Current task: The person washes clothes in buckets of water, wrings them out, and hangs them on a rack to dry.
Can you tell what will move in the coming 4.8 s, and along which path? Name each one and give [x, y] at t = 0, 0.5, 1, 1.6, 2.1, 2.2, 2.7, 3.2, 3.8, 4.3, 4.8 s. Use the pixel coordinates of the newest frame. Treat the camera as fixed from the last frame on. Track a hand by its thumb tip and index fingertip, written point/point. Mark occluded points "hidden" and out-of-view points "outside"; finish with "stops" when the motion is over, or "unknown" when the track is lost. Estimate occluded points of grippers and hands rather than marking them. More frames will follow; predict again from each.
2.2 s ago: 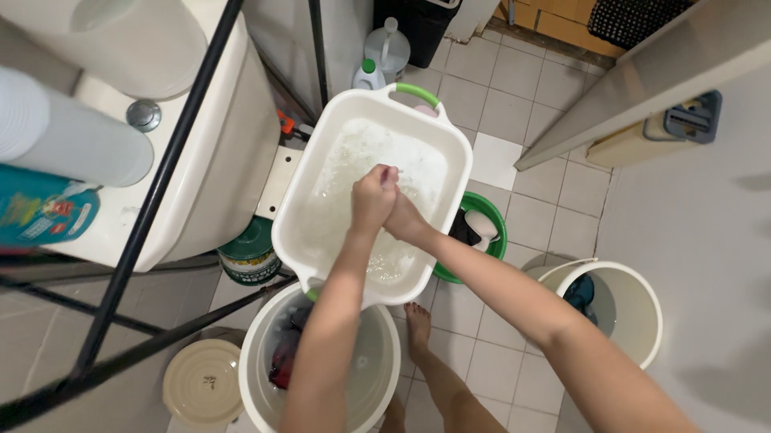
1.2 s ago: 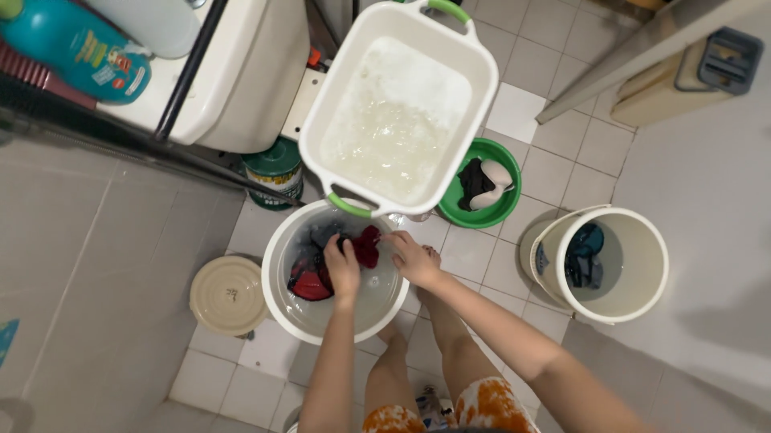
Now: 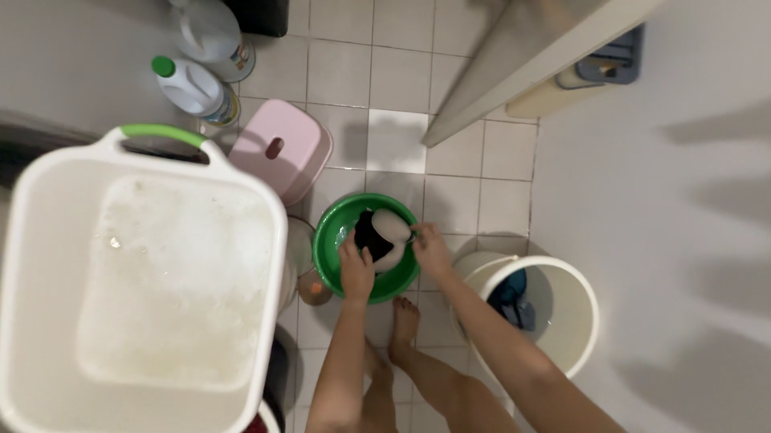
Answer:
black and beige bra: [382, 238] [385, 233] [426, 250] [315, 329] [181, 254] [189, 250] [193, 254] [197, 294] [207, 279] [149, 297] [263, 284]
left hand: [366, 249]/[353, 231] [369, 253]/[356, 241] [369, 249]/[353, 246] [215, 300]/[211, 283] [183, 282]/[150, 266] [194, 275]/[158, 271] [179, 285]/[172, 284] [167, 286]/[149, 276] [166, 287]/[150, 274] [96, 342]/[96, 331] [241, 275]/[214, 264]
right hand: [417, 240]/[413, 227] [392, 232]/[399, 229] [454, 258]/[440, 242] [379, 295]/[339, 271] [179, 255]/[151, 213] [192, 250]/[185, 211] [178, 228]/[177, 217] [209, 254]/[186, 219] [191, 209]/[182, 216] [173, 238]/[165, 214] [221, 227]/[233, 207]

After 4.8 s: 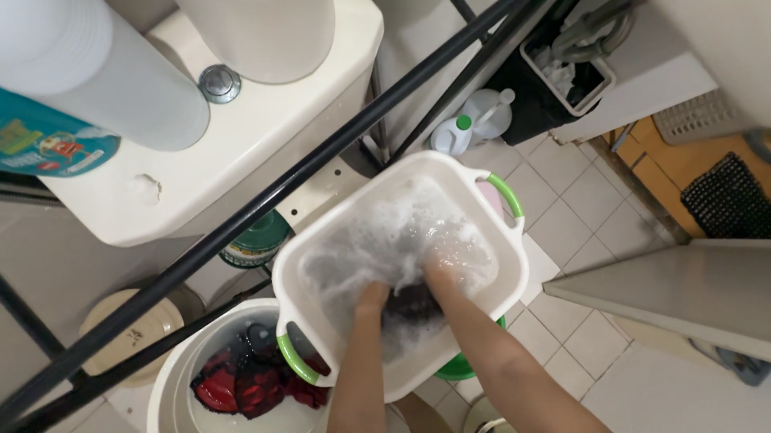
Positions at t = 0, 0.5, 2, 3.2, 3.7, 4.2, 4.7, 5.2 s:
black and beige bra: [410, 301] [443, 264] [417, 285] [386, 263] [398, 276] [419, 269] [398, 271] [399, 295]
left hand: [400, 283]/[381, 260] [396, 261]/[391, 246] [421, 342]/[416, 276] [340, 238]/[351, 247] [380, 250]/[379, 251] [434, 254]/[420, 243] [354, 243]/[373, 251] [436, 280]/[421, 295]
right hand: [421, 246]/[431, 238] [501, 238]/[480, 236] [454, 251]/[425, 258] [419, 247]/[430, 251] [410, 245]/[415, 241] [441, 251]/[408, 258] [435, 249]/[430, 249] [370, 362]/[360, 349]

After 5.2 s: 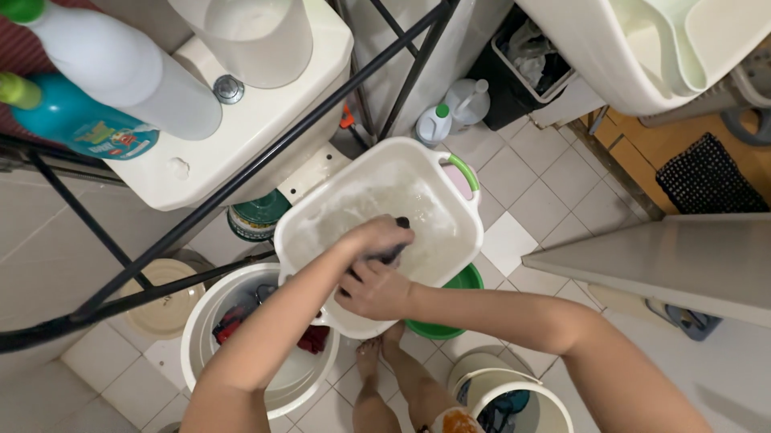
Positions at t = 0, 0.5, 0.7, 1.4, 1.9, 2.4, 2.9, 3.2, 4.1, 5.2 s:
dark red garment: [312, 338] [312, 338] [312, 338] [312, 338] [298, 320] [300, 331] [296, 305] [303, 306] [300, 381] [382, 381]
black and beige bra: [383, 255] [377, 247] [367, 263] [284, 370] [273, 372] stops
left hand: [410, 239]/[399, 252] [404, 248]/[400, 247] [367, 233]/[368, 246] [246, 368]/[239, 357] [309, 339]/[295, 306] [306, 336]/[293, 311] [291, 329]/[284, 317] [310, 328]/[304, 304] [285, 382]/[282, 355] [385, 372]/[377, 351]
right hand: [357, 300]/[348, 290] [354, 267]/[354, 258] [350, 316]/[335, 308] [326, 353]/[332, 332] [321, 318]/[325, 299] [318, 317]/[313, 309] [327, 320]/[325, 308] [331, 316]/[325, 308] [291, 392]/[282, 385] [368, 398]/[377, 385]

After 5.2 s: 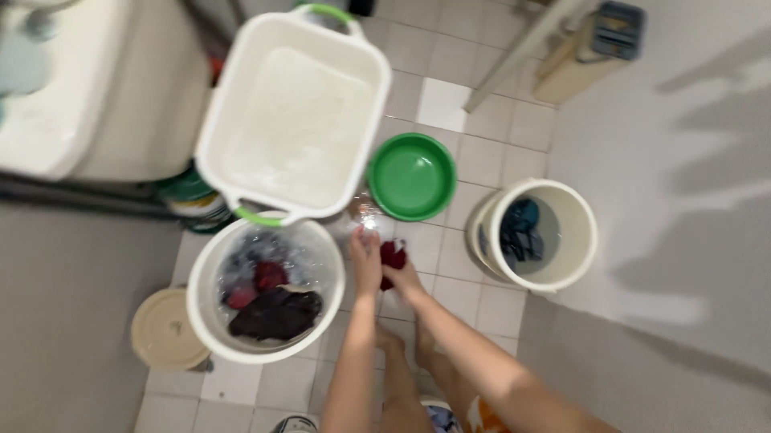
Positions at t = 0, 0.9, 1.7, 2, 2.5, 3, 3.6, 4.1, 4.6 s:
dark red garment: [392, 259] [548, 221] stops
red bra with black trim: [255, 285] [255, 285] [288, 260] [289, 259] [278, 260] [290, 256] [302, 269] [272, 254] [278, 255]
left hand: [374, 234]/[358, 225] [373, 261]/[363, 250] [281, 253]/[262, 251] [267, 257]/[264, 250] [290, 245]/[288, 240] [263, 257]/[251, 257] [291, 275]/[270, 270] [245, 263]/[247, 264] [262, 258]/[254, 265]
right hand: [376, 268]/[380, 256] [405, 257]/[396, 251] [284, 230]/[285, 218] [284, 246]/[285, 235] [290, 250]/[300, 227] [315, 241]/[325, 226] [295, 246]/[276, 261] [272, 247]/[262, 260] [279, 240]/[266, 241]

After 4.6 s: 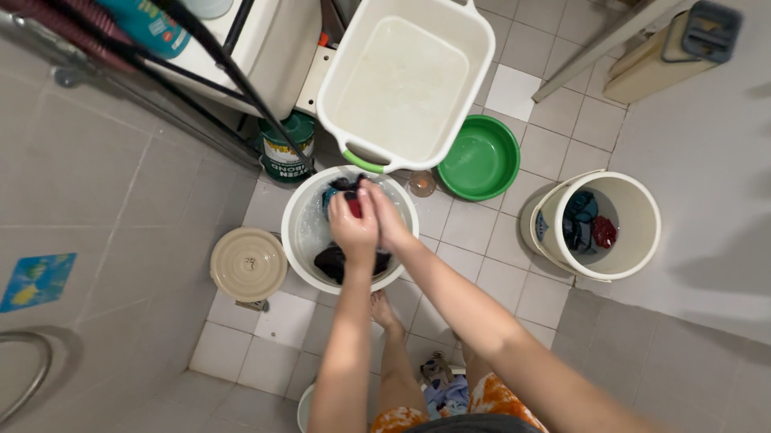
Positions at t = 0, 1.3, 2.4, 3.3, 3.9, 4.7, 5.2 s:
red bra with black trim: [354, 206] [602, 212] stops
teal bra with black straps: [334, 196] [334, 196] [348, 199] [368, 204] [360, 195] [371, 204] [549, 243]
left hand: [363, 190]/[353, 196] [478, 224]/[473, 213] [342, 196]/[328, 191] [386, 214]/[366, 197] [361, 193]/[356, 202] [387, 208]/[372, 203] [571, 234]/[566, 217]
right hand: [371, 184]/[359, 184] [559, 229]/[549, 225] [348, 184]/[360, 175] [383, 196]/[365, 204] [365, 187]/[357, 195] [387, 195]/[374, 201] [550, 228]/[543, 215]

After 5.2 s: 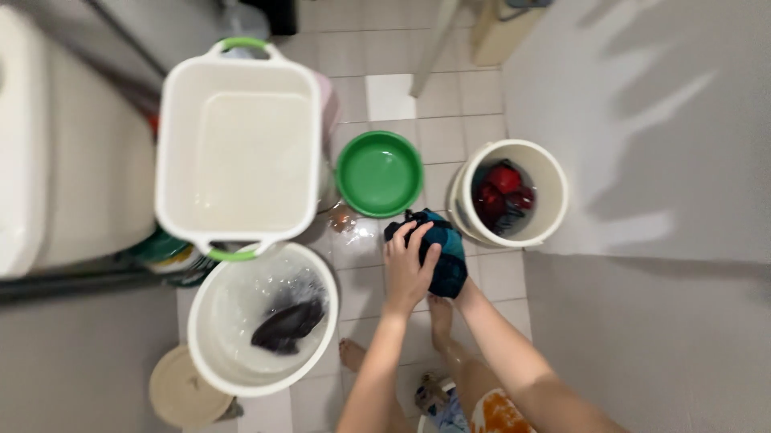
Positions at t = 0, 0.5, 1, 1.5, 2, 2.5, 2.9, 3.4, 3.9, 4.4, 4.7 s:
black and beige bra: [288, 325] [288, 325] [288, 325] [277, 286] [286, 296] [259, 284] [274, 283] [289, 291] [246, 320] [260, 354] [234, 362]
teal bra with black straps: [436, 250] [510, 214] [511, 193] stops
left hand: [437, 245]/[430, 227] [434, 231]/[430, 220] [293, 302]/[282, 301] [264, 289]/[247, 294] [261, 294]/[260, 290] [261, 288]/[273, 275] [257, 298]/[239, 290] [297, 300]/[267, 293] [233, 329]/[239, 315] [222, 350]/[207, 332] [256, 389]/[217, 345]
right hand: [426, 241]/[415, 230] [545, 225]/[528, 233] [353, 274]/[348, 271] [298, 269]/[295, 257] [299, 269]/[289, 265] [242, 318]/[244, 307] [289, 270]/[289, 248] [299, 265]/[296, 259] [285, 295]/[274, 286] [280, 312]/[256, 317] [270, 287]/[238, 319]

